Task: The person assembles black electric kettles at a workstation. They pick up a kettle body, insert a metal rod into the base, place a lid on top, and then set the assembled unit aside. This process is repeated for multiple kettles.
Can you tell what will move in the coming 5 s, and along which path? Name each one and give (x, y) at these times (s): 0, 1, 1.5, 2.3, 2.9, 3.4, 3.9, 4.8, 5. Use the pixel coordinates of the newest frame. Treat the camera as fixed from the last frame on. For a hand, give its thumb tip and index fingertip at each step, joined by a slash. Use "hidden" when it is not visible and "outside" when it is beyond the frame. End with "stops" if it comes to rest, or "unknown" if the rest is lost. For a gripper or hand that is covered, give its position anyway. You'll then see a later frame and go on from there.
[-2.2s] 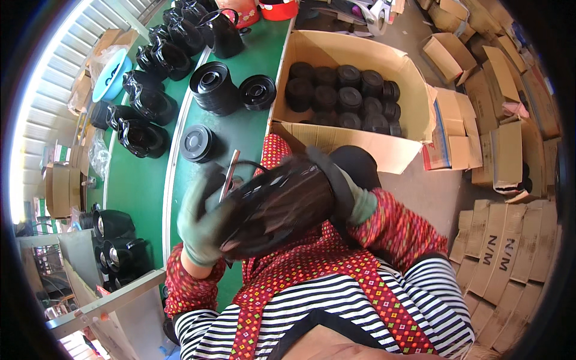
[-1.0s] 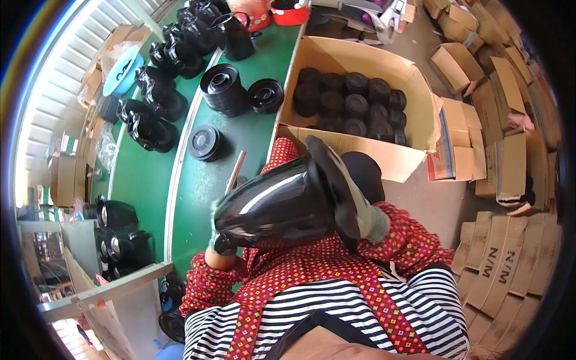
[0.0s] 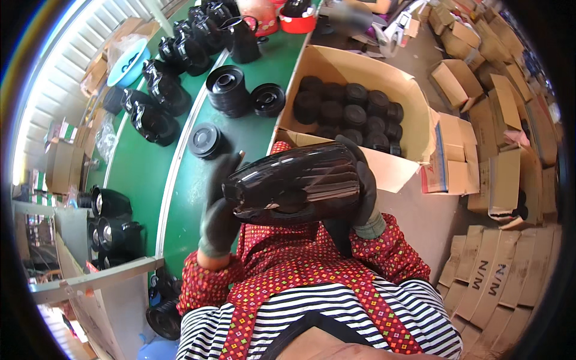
black kettle body: (290, 186) (262, 201) (216, 198) (130, 136) (130, 130) stops
black kettle body: (112, 203) (112, 203) (112, 203) (112, 203) (110, 201) (164, 173) (234, 203) (209, 216) (219, 210)
round black lid: (358, 180) (300, 195) (253, 159) hidden hidden hidden hidden hidden hidden
round black lid: (205, 140) (205, 140) (205, 140) (205, 140) (205, 140) (205, 140) (205, 140) (203, 145) (220, 174)
left hand: (232, 189)/(234, 163) (223, 183)/(245, 178) (183, 218)/(168, 195) (129, 123)/(110, 124) (115, 196)/(103, 194) (177, 206)/(170, 185) (200, 219)/(192, 189) (202, 216)/(212, 201) (213, 205)/(226, 190)
right hand: (357, 163)/(335, 142) (293, 232)/(278, 195) (252, 179)/(236, 143) (246, 184)/(238, 165) (245, 182)/(240, 166) (201, 175)/(191, 156) (259, 171)/(245, 176) (203, 166)/(189, 134) (221, 200)/(207, 151)

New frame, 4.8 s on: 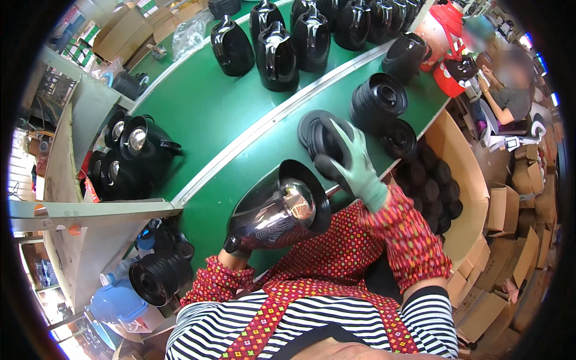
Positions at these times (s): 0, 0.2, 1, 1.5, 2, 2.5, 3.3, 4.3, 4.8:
black kettle body: (277, 209) (297, 215) (379, 255) (359, 262) (376, 270) (369, 272) (374, 257) (362, 273) (380, 249)
round black lid: (331, 142) (355, 208) (433, 250) (416, 290) (428, 285) (405, 276) (409, 269) (428, 325) (434, 275)
left hand: (271, 206)/(288, 194) (296, 208)/(316, 200) (337, 237)/(330, 201) (352, 246)/(355, 216) (341, 255)/(346, 225) (354, 263)/(366, 240) (362, 243)/(378, 218) (355, 232)/(370, 234) (355, 232)/(366, 210)
right hand: (318, 164)/(326, 120) (344, 240)/(356, 172) (436, 247)/(427, 204) (384, 308)/(416, 263) (434, 280)/(422, 240) (423, 241)/(389, 224) (415, 250)/(404, 224) (386, 343)/(412, 330) (438, 271)/(436, 238)

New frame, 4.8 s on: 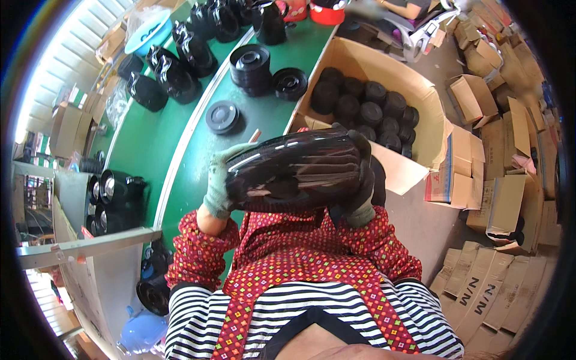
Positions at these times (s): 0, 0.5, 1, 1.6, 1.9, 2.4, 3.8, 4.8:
black kettle body: (290, 173) (190, 135) (156, 113) (160, 107) stops
black kettle body: (120, 187) (120, 187) (120, 187) (121, 186) (132, 173) (225, 164) (213, 188) (270, 175)
round black lid: (360, 168) (214, 112) hidden hidden hidden hidden hidden hidden
round black lid: (221, 116) (221, 116) (221, 116) (221, 116) (221, 116) (221, 116) (225, 118) (327, 162)
left hand: (255, 169)/(259, 148) (167, 149)/(166, 141) (143, 100)/(140, 116) (130, 187)/(114, 188) (146, 181)/(133, 176) (238, 211)/(235, 195) (206, 189)/(217, 175) (247, 185)/(241, 163)
right hand: (361, 162)/(343, 135) (329, 139)/(321, 128) (326, 144)/(318, 141) (325, 140)/(318, 139) (285, 149)/(282, 138) (238, 157)/(236, 153) (219, 137)/(213, 104) (321, 149)/(303, 139)

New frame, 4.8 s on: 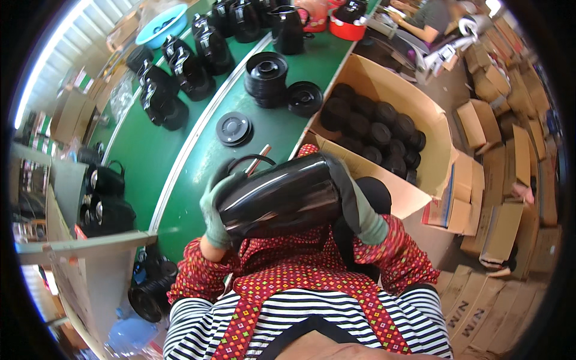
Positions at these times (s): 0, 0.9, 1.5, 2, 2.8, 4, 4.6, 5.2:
black kettle body: (279, 196) (302, 207) (297, 195) (262, 229) (307, 201) (284, 199) (206, 202) (253, 183)
round black lid: (337, 186) (351, 198) (353, 198) (315, 227) (358, 200) (333, 196) (251, 188) (280, 140)
left hand: (254, 203)/(248, 180) (264, 199)/(252, 172) (249, 171)/(263, 159) (288, 227)/(298, 196) (258, 205)/(252, 156) (239, 170)/(269, 172) (169, 210)/(186, 181) (265, 249)/(223, 200)
right hand: (334, 174)/(314, 160) (353, 168)/(315, 170) (355, 179)/(338, 157) (323, 291)/(289, 244) (363, 171)/(336, 160) (317, 221)/(315, 175) (254, 226)/(251, 158) (299, 174)/(294, 139)

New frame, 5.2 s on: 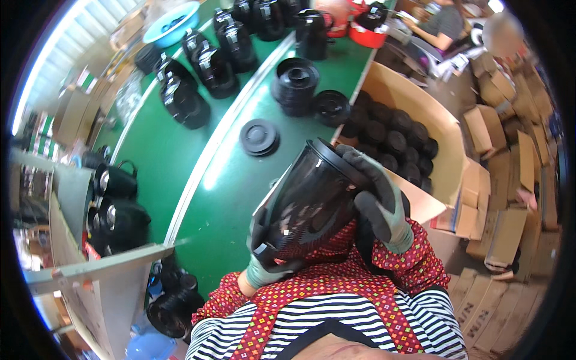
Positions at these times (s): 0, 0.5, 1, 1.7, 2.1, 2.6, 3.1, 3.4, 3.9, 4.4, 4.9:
black kettle body: (306, 205) (369, 227) (366, 222) (378, 224) stops
round black lid: (340, 164) (390, 192) (377, 182) (371, 203) (383, 198) (382, 207) (382, 215) (381, 220) (370, 222) (359, 224) (363, 216)
metal T-handle wrench: (275, 184) (275, 184) (275, 184) (307, 168) (383, 165) (387, 176) (391, 185) (392, 190) (386, 190) (379, 189) (378, 187)
left hand: (300, 265)/(258, 216) (326, 262)/(335, 253) (317, 265)/(327, 239) (288, 193)/(284, 167) (385, 193)/(371, 132) (413, 205)/(410, 189) (407, 230)/(422, 208) (384, 213)/(384, 212) (398, 205)/(409, 159) (360, 194)/(362, 177) (357, 183)/(363, 172)
right hand: (356, 198)/(345, 160) (418, 188)/(388, 192) (391, 180)/(381, 181) (384, 177)/(375, 179) (356, 164)/(349, 148) (358, 183)/(350, 170) (363, 187)/(348, 188) (358, 192)/(353, 178) (347, 193)/(348, 168) (377, 209)/(375, 176) (382, 201)/(381, 174)

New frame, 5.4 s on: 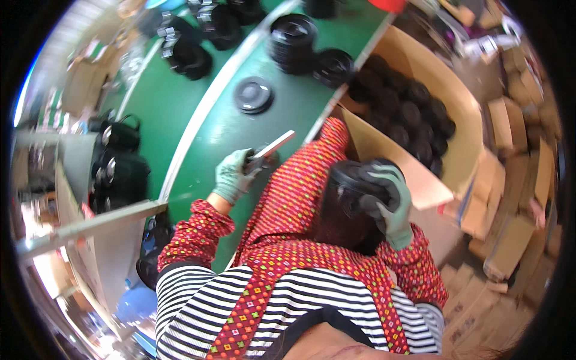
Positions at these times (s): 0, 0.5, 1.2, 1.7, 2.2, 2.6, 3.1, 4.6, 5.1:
black kettle body: (351, 211) (227, 127) (164, 61) stops
black kettle body: (121, 135) (121, 135) (121, 135) (120, 120) (200, 116) (285, 155) (226, 170) (307, 177) (301, 189)
round black lid: (253, 94) (253, 94) (253, 94) (253, 94) (253, 94) (253, 94) (255, 95) (368, 160) (364, 194)
metal T-handle wrench: (268, 151) (255, 154) stops
left hand: (257, 170)/(252, 152) (211, 178)/(219, 159) (159, 63)/(150, 74) (127, 114)/(118, 118) (208, 154)/(199, 131) (218, 153)/(230, 143) (220, 176)/(232, 155) (279, 178)/(253, 142) (292, 186)/(293, 157)
right hand: (365, 200)/(371, 176) (311, 97)/(291, 101) (288, 152)/(286, 138) (286, 151)/(283, 137) (209, 111)/(239, 98) (337, 145)/(314, 134) (249, 119)/(247, 86) (372, 160)/(360, 117) (353, 221)/(361, 156)

